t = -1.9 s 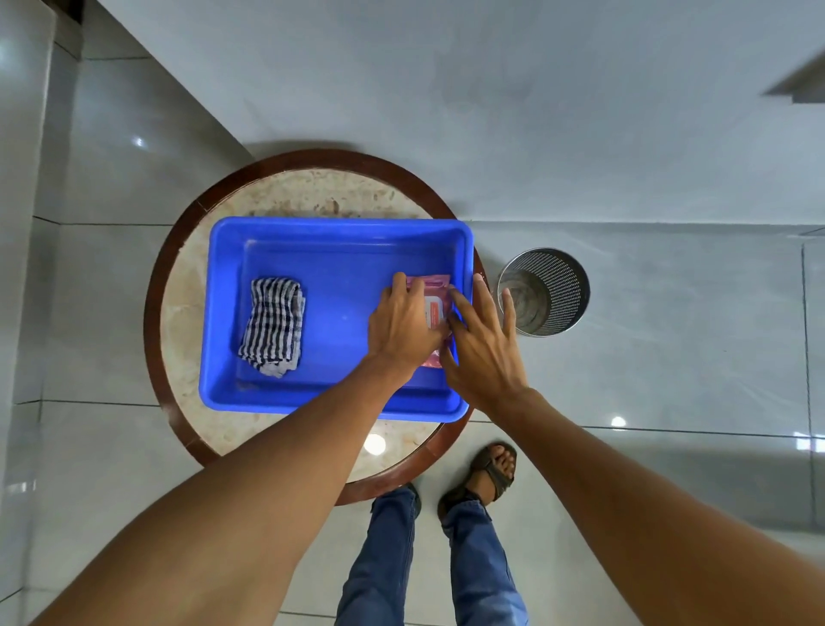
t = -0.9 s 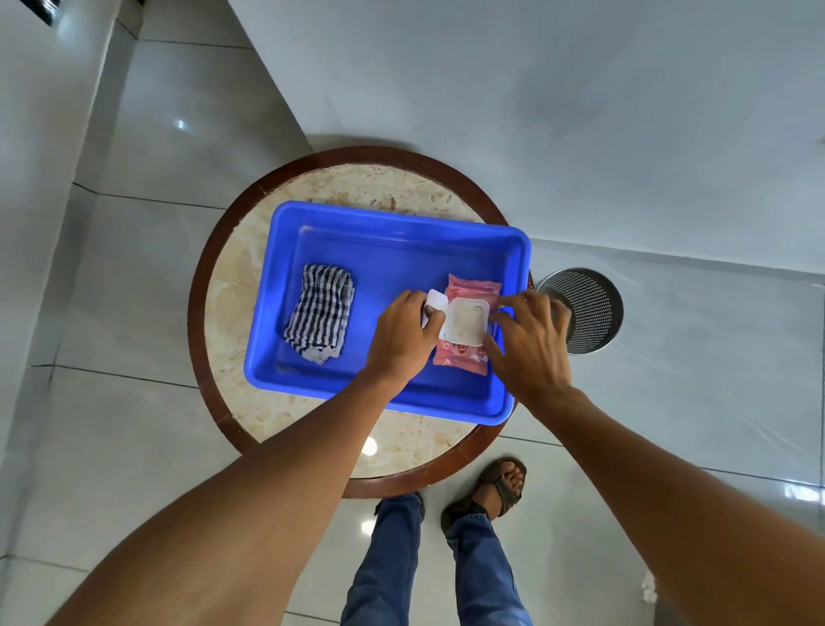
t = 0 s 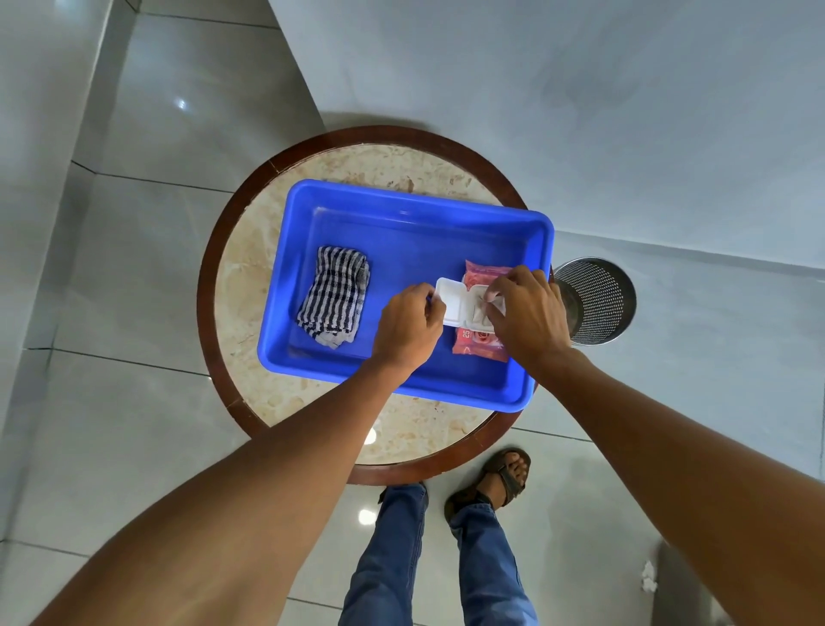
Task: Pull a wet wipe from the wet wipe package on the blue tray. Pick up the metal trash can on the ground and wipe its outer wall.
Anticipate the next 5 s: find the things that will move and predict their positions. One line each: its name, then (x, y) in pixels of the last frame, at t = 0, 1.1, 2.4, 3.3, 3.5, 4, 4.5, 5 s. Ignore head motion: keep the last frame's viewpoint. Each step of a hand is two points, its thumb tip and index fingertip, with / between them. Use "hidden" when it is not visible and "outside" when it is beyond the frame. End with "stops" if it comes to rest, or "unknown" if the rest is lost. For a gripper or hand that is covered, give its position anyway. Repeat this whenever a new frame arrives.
white wet wipe: hidden (506, 310) (664, 285) (644, 289) (643, 290) (711, 343) (683, 380) (686, 341)
left hand: (433, 294)/(429, 306) (447, 294)/(443, 308) (669, 291)/(649, 278) (626, 268)/(620, 265) (632, 267)/(624, 263) (635, 309)/(628, 315) (631, 331)/(621, 338) (619, 311)/(615, 306)
right hand: (492, 303)/(496, 291) (493, 302)/(504, 295) (668, 282)/(660, 283) (662, 276)/(635, 278) (664, 277)/(637, 281) (725, 344)/(709, 339) (692, 381)/(684, 376) (694, 346)/(687, 333)

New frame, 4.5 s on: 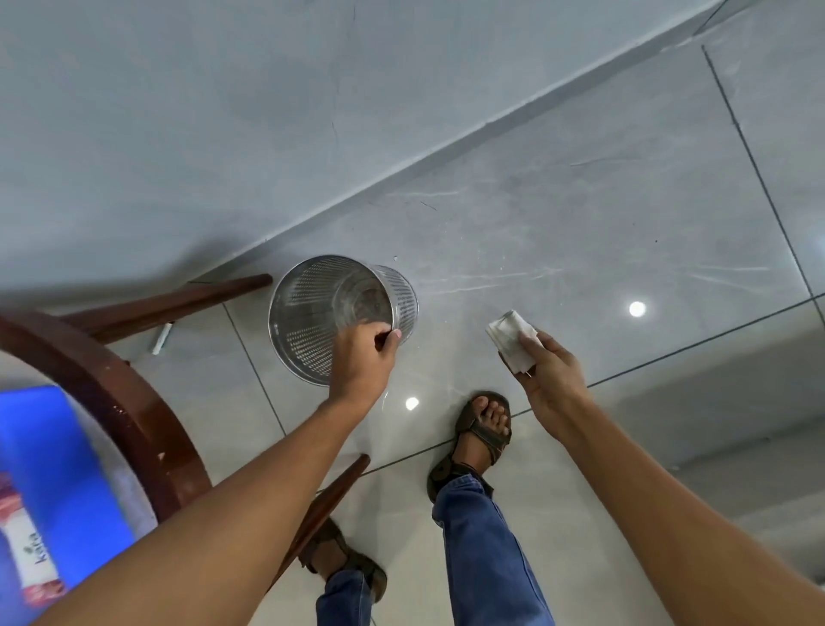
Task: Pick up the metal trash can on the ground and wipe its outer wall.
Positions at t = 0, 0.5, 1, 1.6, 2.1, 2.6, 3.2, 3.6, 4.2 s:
white wet wipe: (512, 339) (459, 308) (381, 298) (365, 276) (405, 308) (436, 333) (330, 260) (337, 271) (347, 285)
perforated metal trash can: (342, 316) (348, 316) (347, 323) (337, 326) (327, 324) (310, 359) (321, 322) (317, 334) (340, 346)
left hand: (396, 330)/(389, 348) (332, 338)/(329, 331) (327, 363)/(326, 340) (314, 385)/(323, 354) (299, 411)/(306, 378) (327, 381)/(326, 406) (317, 391)/(338, 365) (340, 419)/(363, 379) (319, 382)/(315, 346)
right hand: (519, 338)/(513, 330) (467, 313)/(460, 291) (378, 333)/(380, 285) (364, 321)/(362, 273) (448, 294)/(436, 294) (437, 323)/(434, 301) (336, 306)/(318, 251) (413, 300)/(403, 282) (352, 306)/(334, 269)

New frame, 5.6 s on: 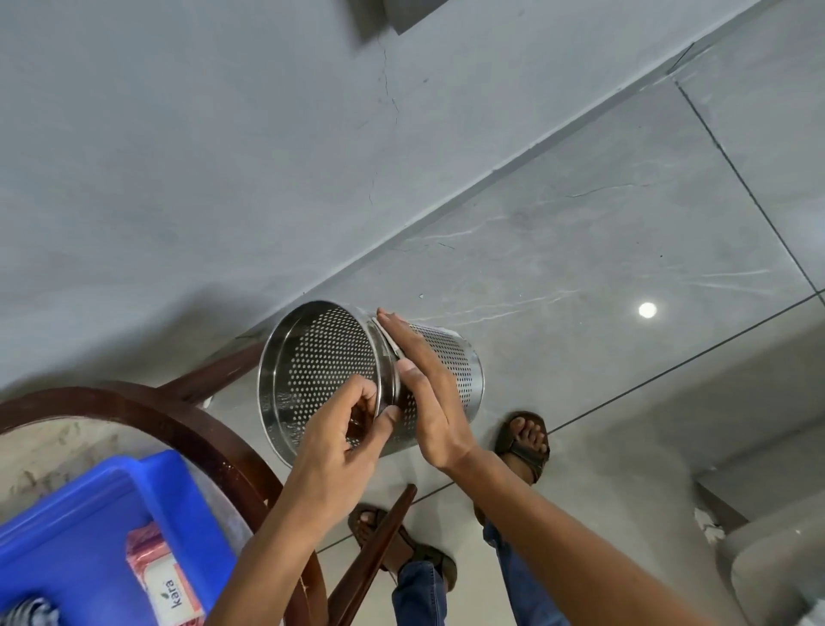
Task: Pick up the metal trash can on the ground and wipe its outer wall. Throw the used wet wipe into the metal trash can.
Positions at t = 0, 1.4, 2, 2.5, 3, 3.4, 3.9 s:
white wet wipe: (385, 329) (503, 373) (522, 365) (418, 375) (322, 442) (331, 430) (280, 437)
perforated metal trash can: (369, 381) (377, 316) (381, 334) (374, 338) stops
left hand: (394, 412)/(381, 421) (405, 371)/(407, 366) (409, 390)/(409, 384) (366, 352)/(382, 375) (323, 423)/(320, 415) (347, 428)/(350, 394) (239, 458)/(255, 442)
right hand: (404, 358)/(385, 317) (506, 360)/(494, 364) (519, 369)/(518, 362) (434, 361)/(427, 354) (372, 402)/(377, 388) (365, 386)/(372, 377) (402, 381)/(422, 373)

